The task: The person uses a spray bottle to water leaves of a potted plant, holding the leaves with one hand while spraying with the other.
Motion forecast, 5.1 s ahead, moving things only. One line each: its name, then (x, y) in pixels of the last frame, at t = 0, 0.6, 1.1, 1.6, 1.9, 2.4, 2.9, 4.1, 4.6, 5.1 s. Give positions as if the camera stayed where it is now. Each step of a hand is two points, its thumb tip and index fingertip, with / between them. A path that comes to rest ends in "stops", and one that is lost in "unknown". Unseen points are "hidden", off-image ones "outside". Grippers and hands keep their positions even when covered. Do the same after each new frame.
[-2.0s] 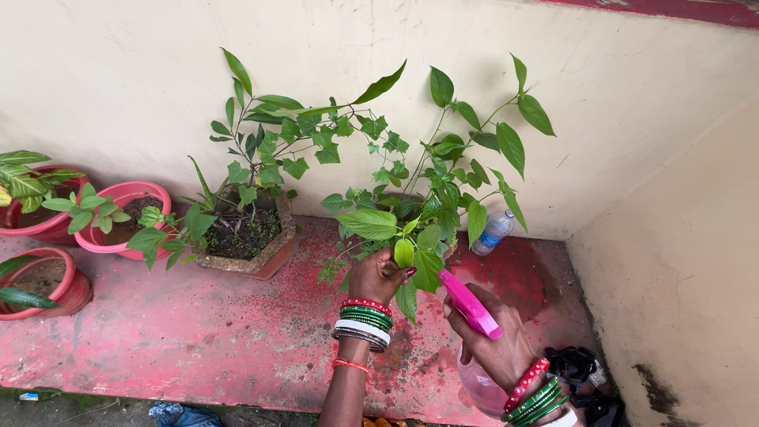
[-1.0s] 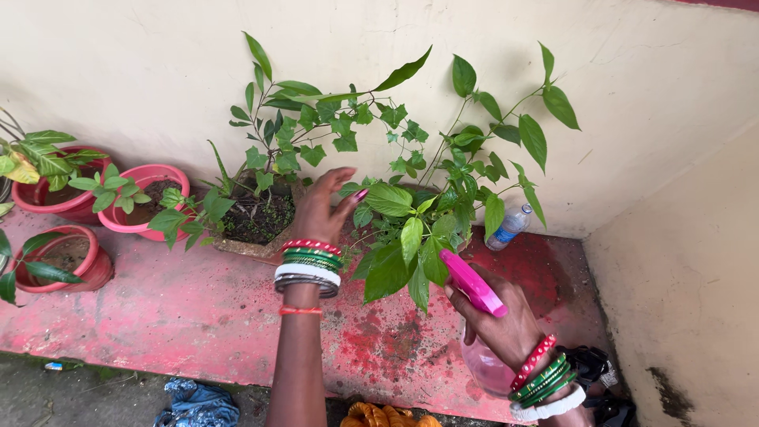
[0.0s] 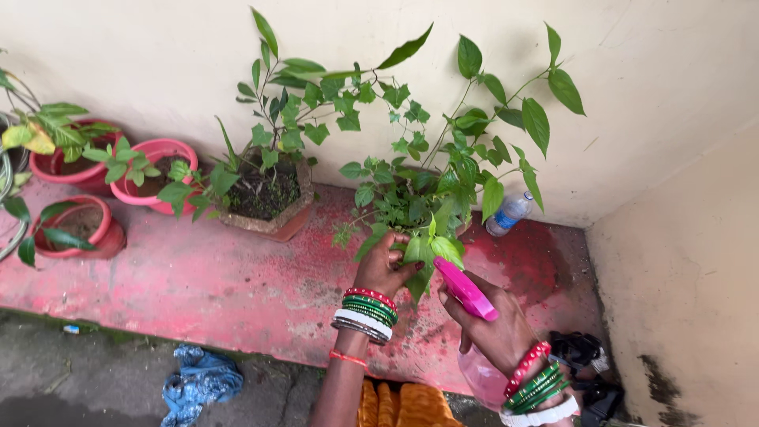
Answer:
pink spray bottle: (474, 302) (504, 319) (511, 339) (508, 335) (509, 329) (513, 322) (519, 325) (507, 324) (500, 325) (498, 328)
left hand: (419, 265)/(411, 245) (443, 290)/(438, 248) (437, 288)/(430, 267) (434, 291)/(440, 286) (434, 289)/(439, 282) (433, 291)/(438, 284) (431, 290)/(437, 281) (426, 292)/(428, 277) (428, 297)/(428, 280) (432, 299)/(429, 277)
right hand: (445, 300)/(445, 284) (473, 318)/(470, 302) (482, 339)/(477, 323) (480, 334)/(480, 327) (481, 328)/(482, 321) (484, 322)/(483, 313) (491, 327)/(487, 319) (481, 327)/(479, 319) (473, 330)/(471, 319) (475, 336)/(471, 326)

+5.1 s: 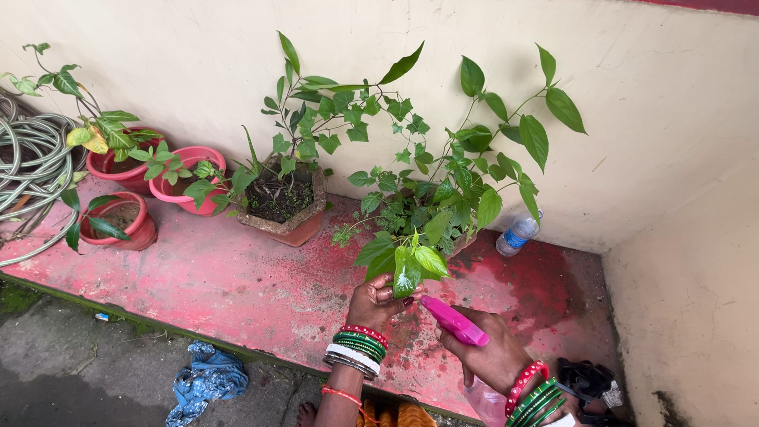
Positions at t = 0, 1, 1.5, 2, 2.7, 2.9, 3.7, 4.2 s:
pink spray bottle: (465, 330) (468, 330) (468, 331) (471, 321) (490, 315) (494, 306) (494, 303) (487, 302)
left hand: (411, 300)/(411, 279) (403, 297)/(406, 281) (387, 278)/(376, 252) (391, 219)/(373, 211) (440, 227)/(440, 212) (450, 238)/(445, 219) (445, 253)/(434, 226) (436, 245)/(428, 237)
right hand: (440, 334)/(441, 327) (442, 332)/(442, 322) (443, 333)/(443, 330) (444, 322)/(441, 309) (463, 311)/(459, 299) (466, 299)/(467, 293) (467, 294)/(468, 288) (460, 295)/(463, 296)

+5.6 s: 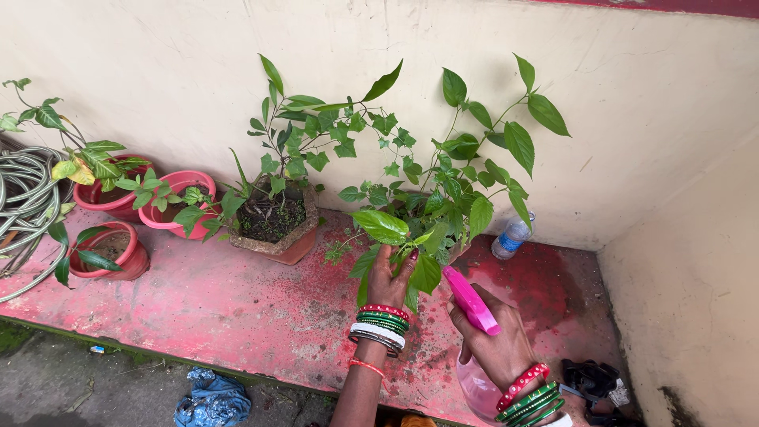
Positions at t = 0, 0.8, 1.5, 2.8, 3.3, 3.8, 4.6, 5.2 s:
left hand: (414, 256)/(402, 237) (404, 254)/(404, 247) (405, 256)/(407, 249) (412, 258)/(411, 250) (408, 250)/(413, 241) (390, 248)/(405, 243) (399, 278)/(415, 259) (396, 286)/(417, 272)

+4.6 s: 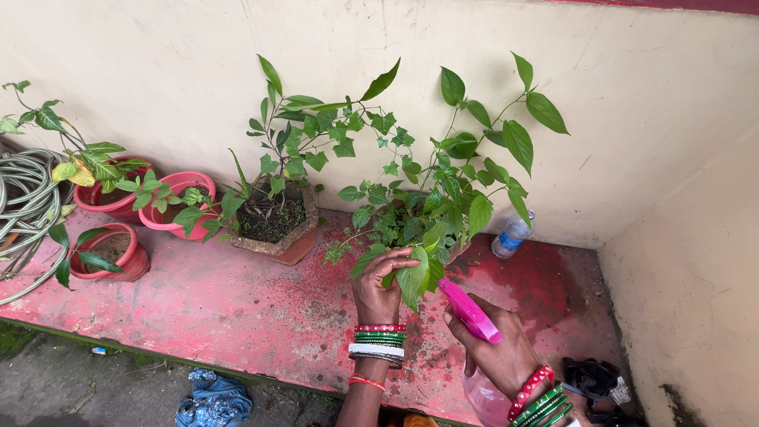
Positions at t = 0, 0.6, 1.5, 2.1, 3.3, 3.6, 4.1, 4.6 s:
left hand: (398, 278)/(414, 259) (395, 285)/(415, 271) (395, 286)/(414, 274) (394, 284)/(414, 271) (385, 245)/(394, 236) (376, 258)/(351, 242) (422, 282)/(396, 258) (392, 251)/(390, 239)

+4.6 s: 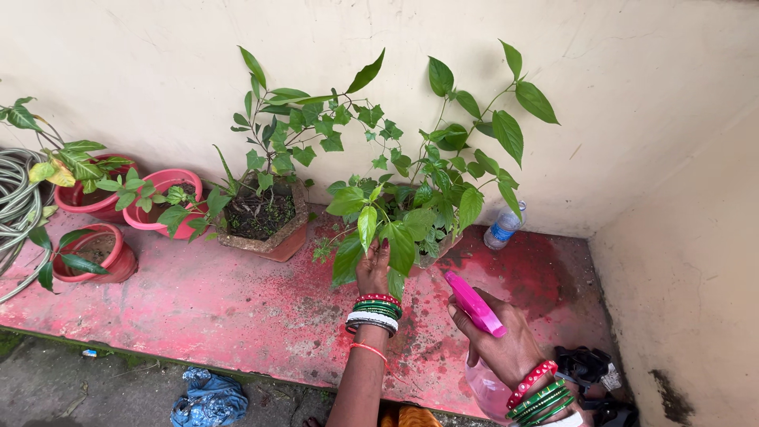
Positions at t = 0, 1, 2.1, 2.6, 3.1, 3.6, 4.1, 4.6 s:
pink spray bottle: (482, 316) (483, 318) (479, 319) (480, 321) (476, 321) (467, 319) (465, 323) (459, 324)
left hand: (384, 245)/(382, 234) (382, 250)/(380, 249) (382, 256)/(385, 242) (383, 244)/(358, 238) (372, 249)/(366, 247) (382, 262)/(380, 252) (390, 274)/(386, 258) (392, 276)/(389, 258)
right hand: (452, 312)/(455, 306) (452, 314)/(457, 309) (451, 317)/(456, 311) (455, 318)/(457, 311) (450, 320)/(453, 313) (441, 318)/(447, 317) (439, 321)/(440, 314) (436, 324)/(442, 326)

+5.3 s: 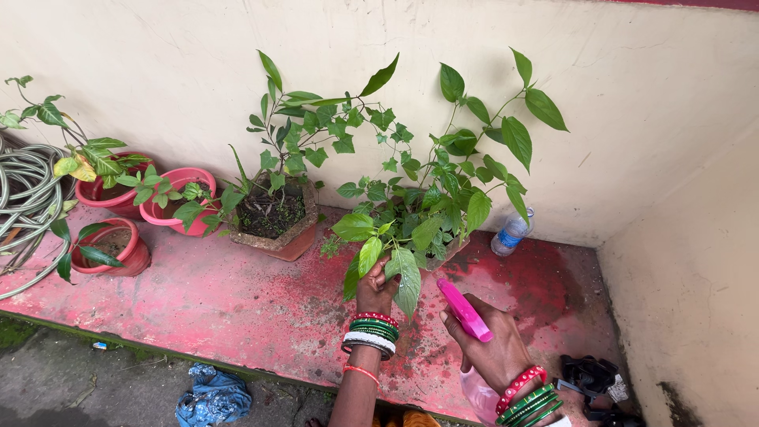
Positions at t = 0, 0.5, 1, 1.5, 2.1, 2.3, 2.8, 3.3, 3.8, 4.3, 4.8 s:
pink spray bottle: (471, 321) (475, 322) (468, 324) (471, 326) (466, 331) (462, 333) (475, 330) (500, 347) (502, 345) (488, 332) (471, 331)
left hand: (399, 279)/(392, 253) (398, 280)/(392, 254) (398, 278)/(392, 253) (397, 280)/(391, 254) (383, 274)/(389, 270) (381, 273)/(389, 269) (391, 276)/(392, 268) (425, 249)/(384, 238) (423, 245)/(370, 239) (407, 253)/(428, 249) (410, 269)/(437, 265)
right hand: (445, 316)/(450, 311) (448, 317)/(453, 307) (442, 321)/(446, 315) (447, 324)/(453, 322) (444, 331)/(451, 333) (442, 337)/(445, 336) (450, 328)/(455, 322) (474, 344)/(479, 335) (476, 341)/(479, 334) (463, 328)/(466, 321) (451, 332)/(454, 327)

